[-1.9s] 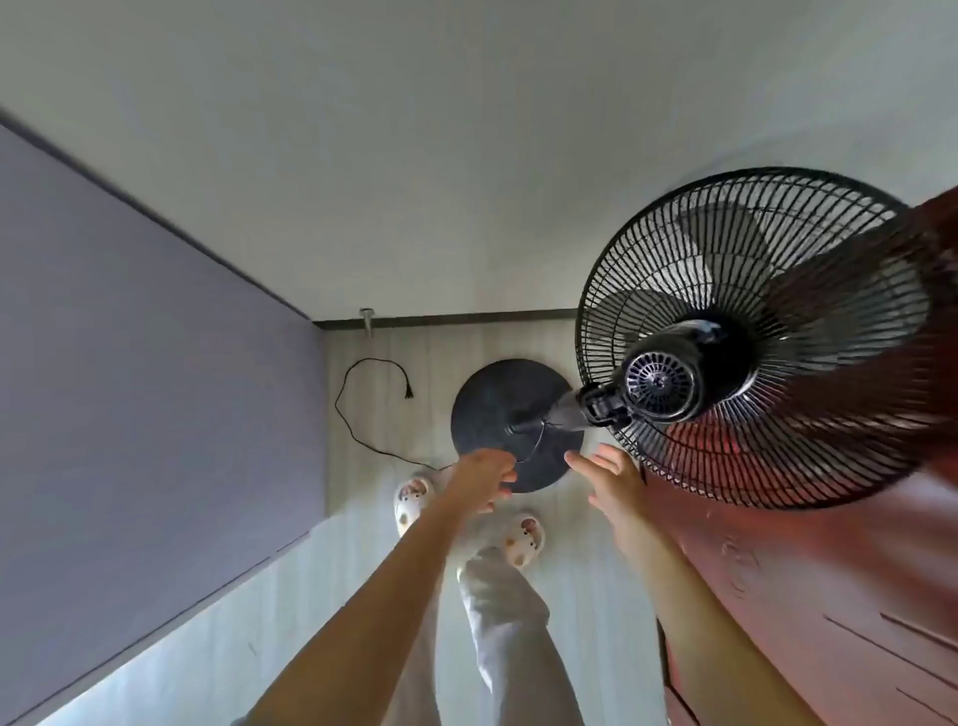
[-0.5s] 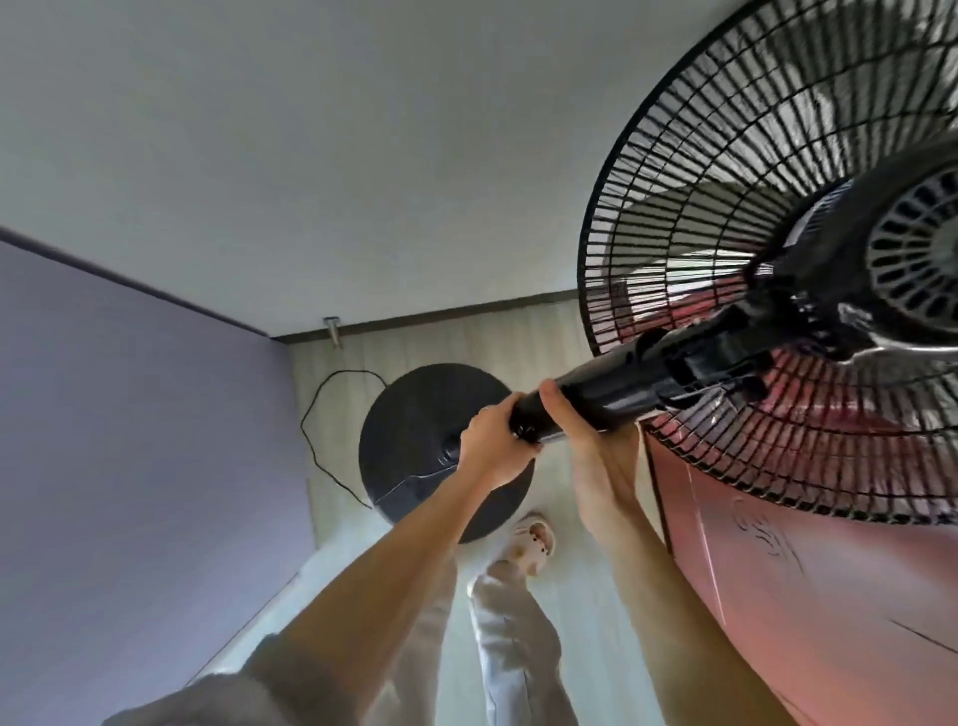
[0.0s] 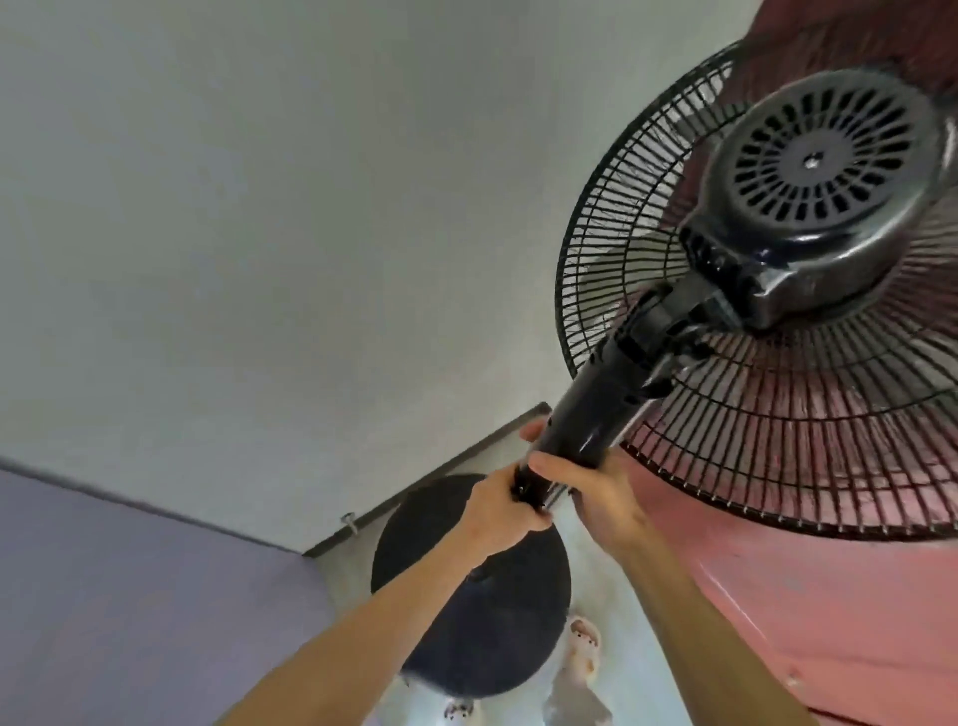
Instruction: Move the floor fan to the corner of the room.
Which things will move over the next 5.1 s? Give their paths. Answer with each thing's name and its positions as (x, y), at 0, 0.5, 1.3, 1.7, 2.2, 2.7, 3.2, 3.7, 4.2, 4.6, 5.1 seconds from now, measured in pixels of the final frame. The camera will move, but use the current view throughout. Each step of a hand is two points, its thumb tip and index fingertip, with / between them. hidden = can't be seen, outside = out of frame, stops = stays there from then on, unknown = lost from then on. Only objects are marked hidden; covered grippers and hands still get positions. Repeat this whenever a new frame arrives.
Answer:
black pedestal floor fan: (581, 427) outside hidden hidden hidden hidden hidden hidden hidden hidden hidden
left hand: (554, 519)/(548, 478) outside unknown

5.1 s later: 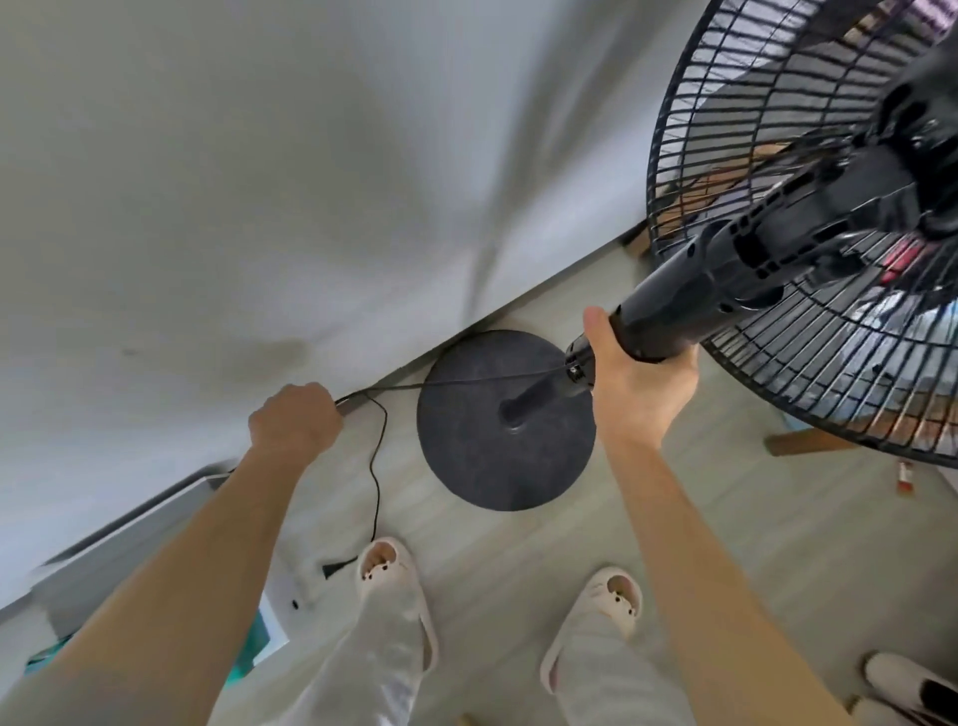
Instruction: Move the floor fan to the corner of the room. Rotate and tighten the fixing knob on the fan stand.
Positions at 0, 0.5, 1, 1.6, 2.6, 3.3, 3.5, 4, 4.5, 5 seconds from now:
black pedestal floor fan: (659, 317) (608, 339) (626, 324) (602, 430) (579, 391) (598, 380) (597, 377) (604, 373) (610, 373) (613, 371)
left hand: (317, 416)/(314, 425) (356, 402)/(358, 406) (380, 388)/(375, 385) (242, 539)/(249, 538) (557, 451)/(537, 418) (526, 440)/(538, 416) (555, 453)/(549, 427) (547, 438)/(540, 439) (548, 439)/(542, 434) (551, 433)/(552, 423)
right hand: (597, 306)/(652, 309) (541, 357)/(555, 349) (559, 388)/(567, 380) (549, 445)/(593, 412) (574, 462)/(579, 427) (539, 432)/(560, 434) (528, 434)/(548, 429) (526, 410)/(529, 422) (531, 423)/(530, 423) (515, 409)/(525, 421)

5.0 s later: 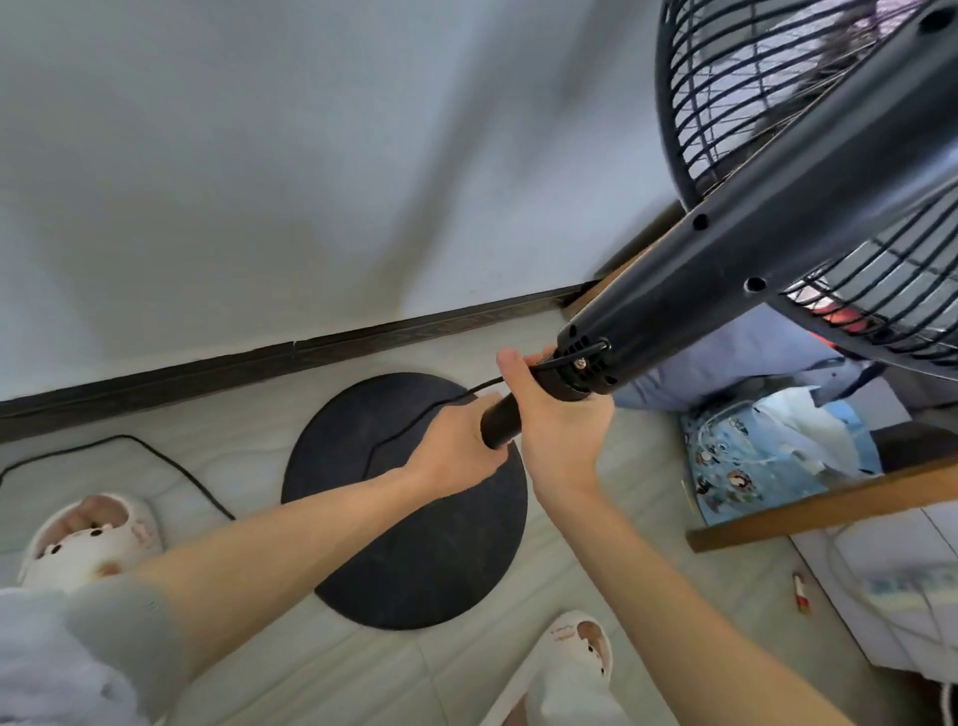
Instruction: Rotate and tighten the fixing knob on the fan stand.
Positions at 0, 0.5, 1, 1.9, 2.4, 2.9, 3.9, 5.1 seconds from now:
black pedestal floor fan: (636, 329) (637, 336) (624, 317) (616, 289) (625, 290) (635, 284) (620, 291) (629, 295)
left hand: (508, 444)/(512, 429) (508, 451)/(526, 435) (498, 444)/(496, 436) (496, 408)/(493, 402) (496, 413)/(499, 409) (505, 409)/(522, 396) (496, 414)/(494, 409) (501, 415)/(505, 401)
right hand: (500, 356)/(521, 366) (514, 397)/(538, 369) (511, 353)/(528, 344) (515, 329)/(525, 321) (507, 323)/(521, 326) (516, 353)/(532, 324) (512, 332)/(531, 310) (515, 360)/(531, 325)

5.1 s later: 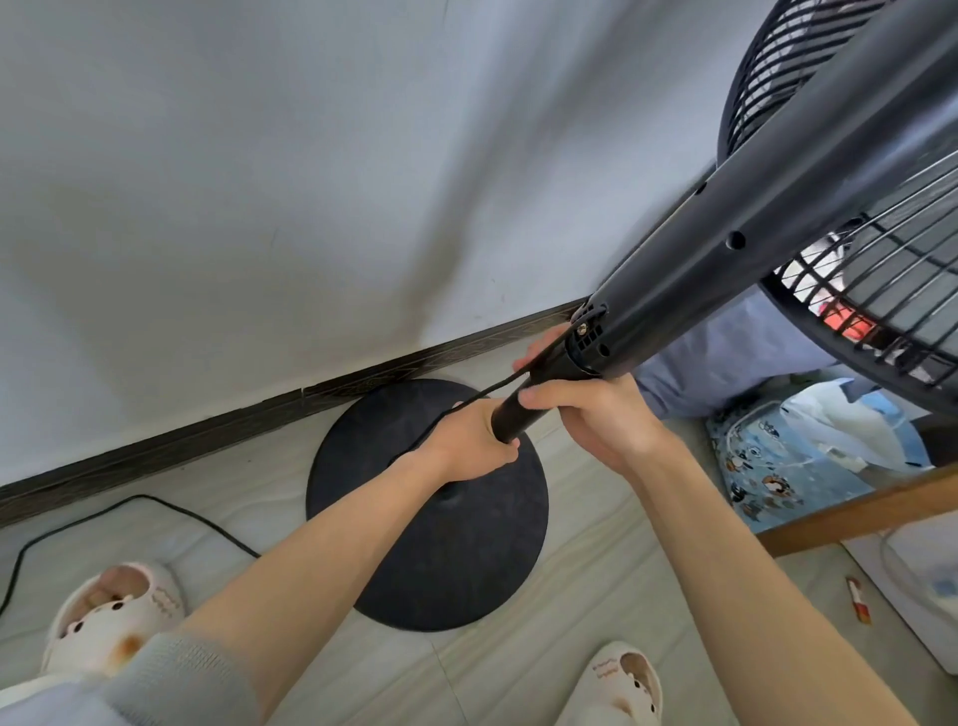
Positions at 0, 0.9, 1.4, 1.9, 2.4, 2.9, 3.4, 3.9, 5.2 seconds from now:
right hand: (523, 395)/(536, 359) (517, 385)/(534, 355) (519, 373)/(535, 346) (516, 367)/(535, 348) (515, 369)/(538, 349) (518, 366)/(543, 351) (510, 361)/(530, 348) (510, 377)/(529, 353) (511, 363)/(532, 347)

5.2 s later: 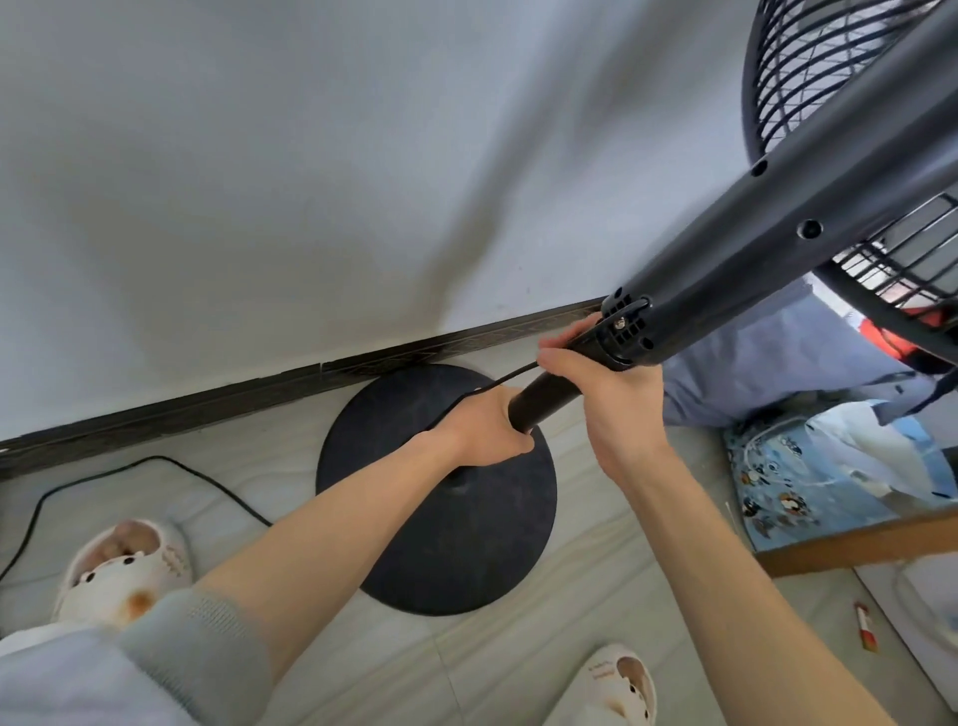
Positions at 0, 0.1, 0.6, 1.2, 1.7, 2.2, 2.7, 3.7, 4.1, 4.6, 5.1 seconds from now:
black pedestal floor fan: (677, 302) (673, 303) (673, 305) (680, 301) (676, 300) (677, 302) (672, 304) (678, 307) (675, 308) (668, 305) (653, 306)
right hand: (540, 354)/(563, 339) (546, 374)/(566, 341) (559, 375)/(571, 339) (548, 352)/(570, 340) (543, 368)/(557, 342) (545, 384)/(558, 346) (551, 390)/(563, 344) (547, 366)/(570, 341) (553, 370)/(572, 339) (537, 348)/(567, 343) (558, 388)/(559, 340)

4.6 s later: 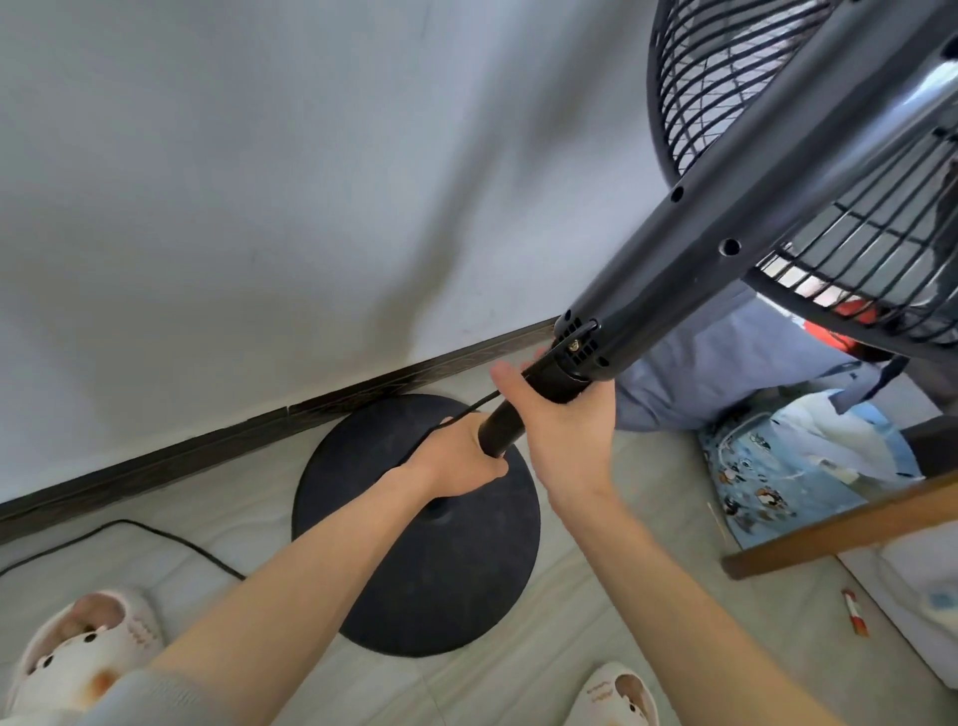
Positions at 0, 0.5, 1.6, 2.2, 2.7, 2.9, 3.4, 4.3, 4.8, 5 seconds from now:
black pedestal floor fan: (617, 322) (604, 324) (703, 267) (669, 295) (650, 288) (722, 238) (721, 264) (761, 207) (819, 175) (807, 170)
left hand: (503, 466)/(493, 458) (499, 464)/(499, 456) (560, 408)/(558, 399) (559, 408)/(544, 408) (559, 390)/(558, 373) (558, 409)/(556, 407) stops
right hand: (493, 376)/(523, 368) (517, 414)/(514, 366) (654, 191)/(740, 193) (608, 277)/(641, 265) (535, 316)/(554, 318) (589, 261)/(610, 282) (580, 275)/(567, 315) (606, 245)/(601, 245) (595, 271)/(615, 279) (563, 283)/(582, 312)

